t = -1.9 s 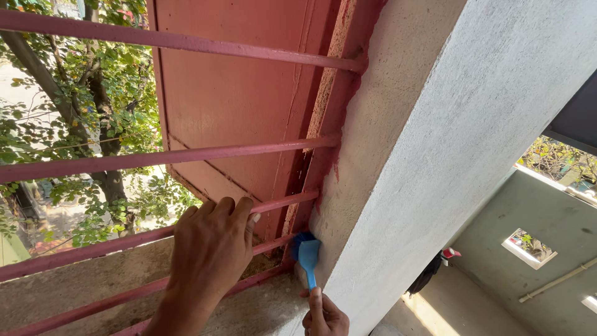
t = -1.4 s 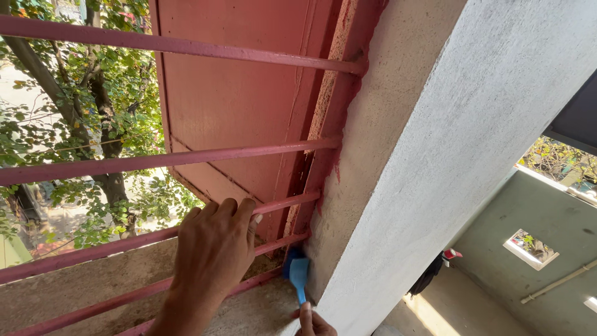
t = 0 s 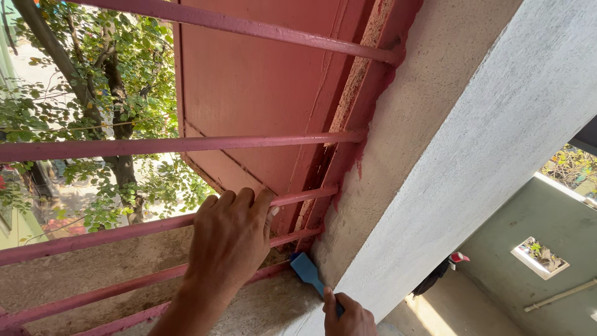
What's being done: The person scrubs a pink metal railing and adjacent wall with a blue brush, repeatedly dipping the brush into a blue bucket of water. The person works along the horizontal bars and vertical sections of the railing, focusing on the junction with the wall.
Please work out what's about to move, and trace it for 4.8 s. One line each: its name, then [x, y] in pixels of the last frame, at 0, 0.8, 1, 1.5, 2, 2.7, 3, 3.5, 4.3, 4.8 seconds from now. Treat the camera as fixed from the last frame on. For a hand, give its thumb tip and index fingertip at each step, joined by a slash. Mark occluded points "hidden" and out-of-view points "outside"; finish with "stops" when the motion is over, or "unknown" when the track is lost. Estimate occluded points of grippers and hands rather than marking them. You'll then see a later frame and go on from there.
blue scrub brush: [312, 278] [303, 257] [277, 266] [223, 285] [212, 288] [220, 272] [203, 275] [216, 278] [171, 297] [117, 322]
left hand: [268, 213]/[261, 196] [212, 223]/[222, 203] [198, 221]/[191, 216] [151, 239]/[153, 233] [163, 231]/[150, 231] [122, 237]/[94, 240] [122, 237]/[97, 239] [114, 241]/[92, 244] [181, 332]/[193, 326] outside
right hand: [327, 289]/[329, 312] [313, 273]/[317, 262] [297, 279]/[299, 268] [246, 296]/[248, 283] [232, 295]/[235, 282] [237, 282]/[235, 258] [230, 280]/[229, 262] [235, 284]/[236, 267] outside/[202, 334] [237, 233]/[240, 231]

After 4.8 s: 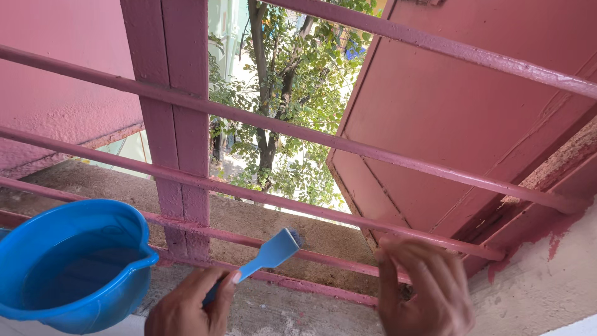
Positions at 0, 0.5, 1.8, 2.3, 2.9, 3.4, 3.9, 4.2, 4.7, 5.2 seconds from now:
blue scrub brush: [259, 261] [278, 248] [241, 251] [241, 258] [230, 260] [242, 264] [241, 269] [227, 268] [243, 259] [259, 270]
left hand: [234, 281]/[231, 274] [263, 238]/[246, 245] [234, 254]/[226, 255] [224, 285]/[220, 278] [215, 299]/[225, 308] [222, 294]/[228, 302] [225, 298]/[232, 313] [221, 295]/[230, 309] [218, 287]/[226, 305] [239, 293]/[242, 312]
right hand: [386, 247]/[389, 247] [373, 232]/[380, 215] [374, 227]/[380, 215] stops

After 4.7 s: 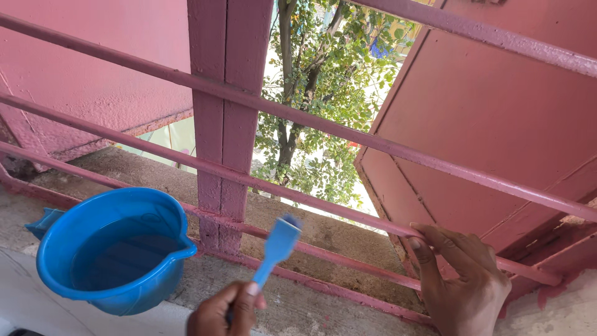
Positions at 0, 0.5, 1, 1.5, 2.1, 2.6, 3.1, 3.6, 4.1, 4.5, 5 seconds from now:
blue scrub brush: [271, 259] [288, 271] [272, 251] [288, 244] [269, 225] [285, 235] [280, 231] [280, 236] [299, 248] [285, 192] [313, 199]
left hand: [247, 284]/[254, 303] [268, 293]/[269, 312] [256, 279]/[254, 290] [275, 241]/[262, 252] [261, 218]/[249, 222] [277, 228]/[263, 236] [271, 225]/[257, 236] [273, 231]/[263, 232] [283, 241]/[262, 252] [269, 194]/[249, 187] [295, 197]/[271, 200]

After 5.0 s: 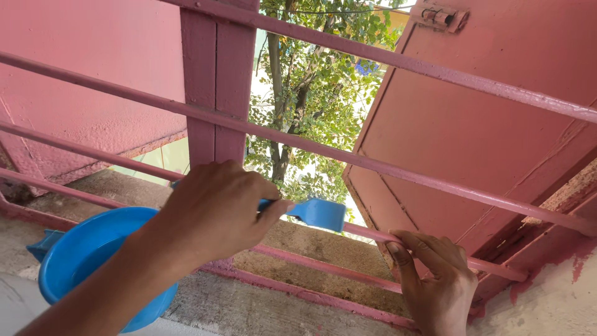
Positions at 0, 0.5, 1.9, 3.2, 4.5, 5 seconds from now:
blue scrub brush: [296, 209] [307, 211] [255, 201] [225, 200] [337, 246] [395, 259]
left hand: [279, 208]/[258, 212] [296, 207]/[281, 214] [237, 205]/[223, 205] [210, 207]/[208, 204] [325, 245]/[301, 254] [394, 262]/[363, 275]
right hand: [394, 243]/[401, 232] [395, 243]/[401, 235] [395, 243]/[401, 233] [396, 242]/[402, 234] [398, 250]/[403, 237] [462, 289]/[484, 265]

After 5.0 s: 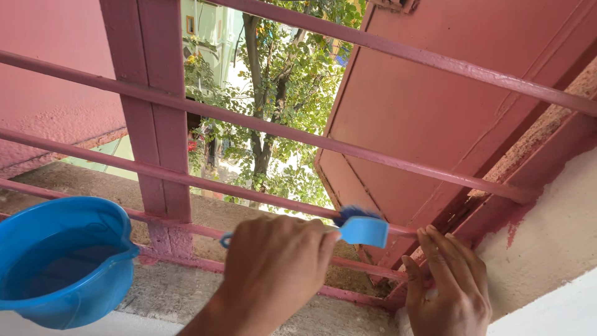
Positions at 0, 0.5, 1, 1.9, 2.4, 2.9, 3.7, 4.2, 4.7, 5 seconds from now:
blue scrub brush: [338, 231] [380, 239] [334, 224] [256, 211] [161, 200] [91, 174] [158, 189] [132, 185] [115, 179] [162, 197]
left hand: [336, 234]/[309, 250] [379, 241]/[356, 250] [323, 224]/[302, 231] [240, 211]/[222, 213] [141, 200]/[138, 192] [89, 174]/[77, 172] [144, 185]/[144, 183] [125, 180]/[126, 179] [96, 172]/[95, 171] [154, 191]/[162, 185]
right hand: [407, 256]/[425, 231] [425, 259]/[433, 234] [477, 268]/[481, 251] [403, 253]/[408, 237] [263, 222]/[262, 203] [263, 216]/[262, 204] [264, 211]/[262, 194] [263, 210]/[262, 199] stops

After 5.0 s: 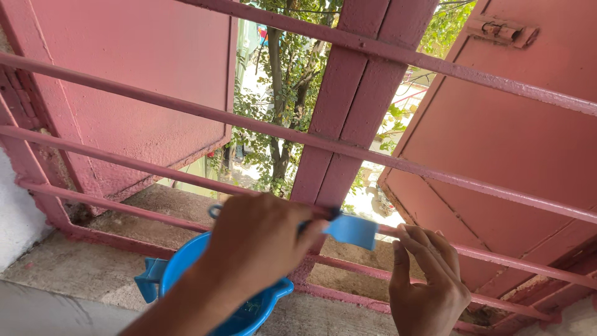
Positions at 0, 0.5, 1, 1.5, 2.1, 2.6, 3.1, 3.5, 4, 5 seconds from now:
blue scrub brush: [326, 228] [304, 205] [295, 213] [229, 193] [247, 200] [292, 222] [299, 220] [292, 176] [305, 177] [316, 187]
left hand: [326, 223]/[319, 215] [304, 208]/[283, 197] [286, 217]/[267, 219] [195, 205]/[219, 186] [232, 212]/[242, 192] [271, 235]/[287, 220] [278, 236]/[295, 219] [271, 192]/[282, 175] [284, 196]/[293, 177] [284, 202]/[310, 182]

